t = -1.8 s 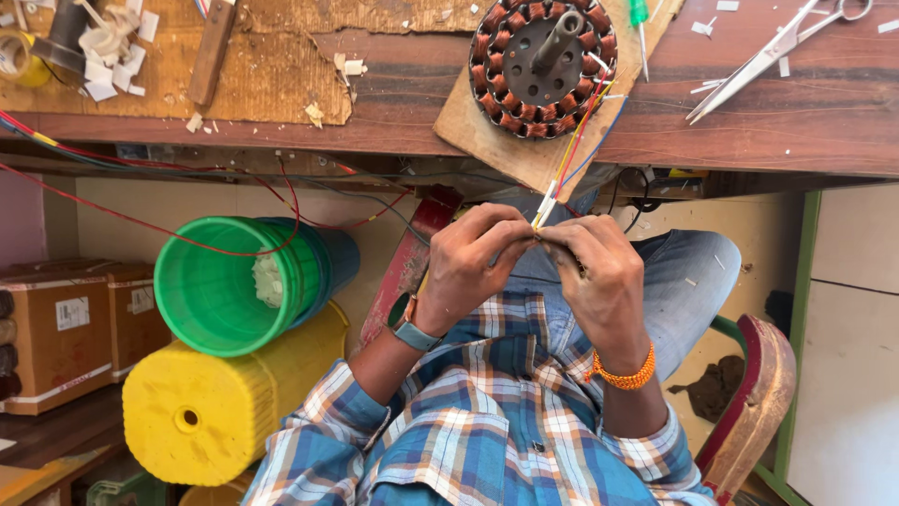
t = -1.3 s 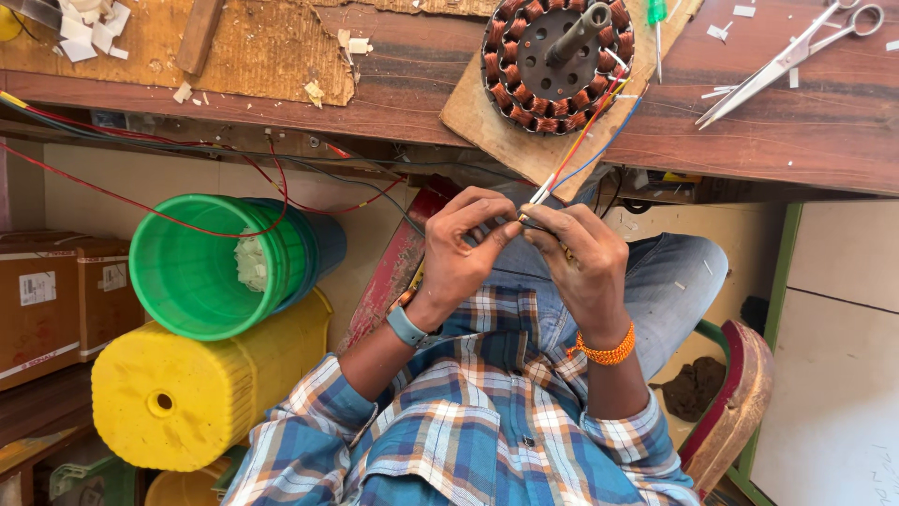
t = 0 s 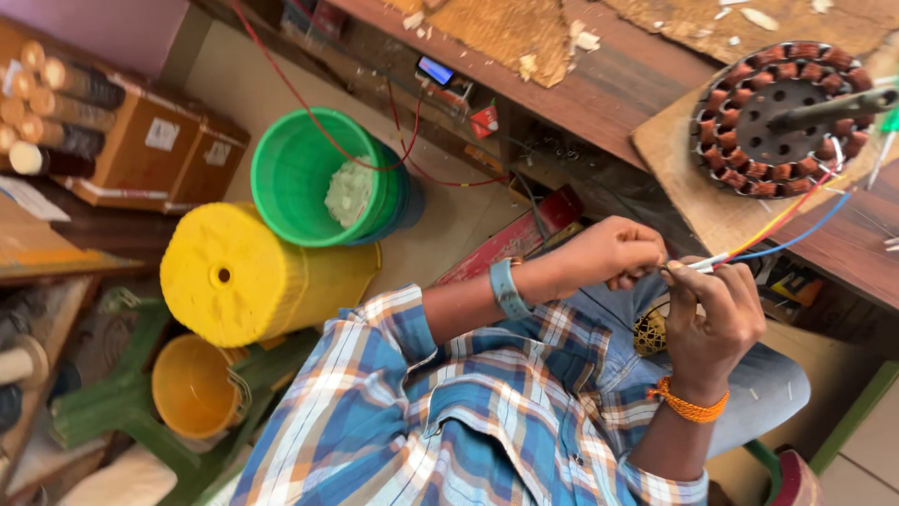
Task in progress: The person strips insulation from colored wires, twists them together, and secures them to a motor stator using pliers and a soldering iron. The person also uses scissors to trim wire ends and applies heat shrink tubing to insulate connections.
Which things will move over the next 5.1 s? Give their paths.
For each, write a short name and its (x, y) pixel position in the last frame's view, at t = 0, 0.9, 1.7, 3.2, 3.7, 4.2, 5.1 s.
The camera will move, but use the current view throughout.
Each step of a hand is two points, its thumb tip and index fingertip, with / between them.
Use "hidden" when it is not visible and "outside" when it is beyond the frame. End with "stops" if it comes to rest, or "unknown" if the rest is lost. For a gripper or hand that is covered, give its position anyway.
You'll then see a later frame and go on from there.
red, yellow and blue stator lead wires: (770, 232) (743, 233) (659, 183) (709, 210) (728, 224) (734, 219) (735, 240)
yellow-handled soldering tool: hidden hidden hidden (759, 400) outside (783, 301) (842, 216)
left hand: (671, 254)/(657, 268) (618, 255)/(605, 260) (643, 111)/(652, 74) (743, 172)/(801, 163) (803, 184)/(816, 177) (815, 178)/(812, 162) (806, 188)/(827, 171)
right hand: (675, 270)/(679, 271) (645, 285)/(662, 281) (704, 267)/(693, 269) (796, 407)/(763, 376) outside/(816, 502) (804, 314)/(784, 294) (855, 216)/(842, 208)

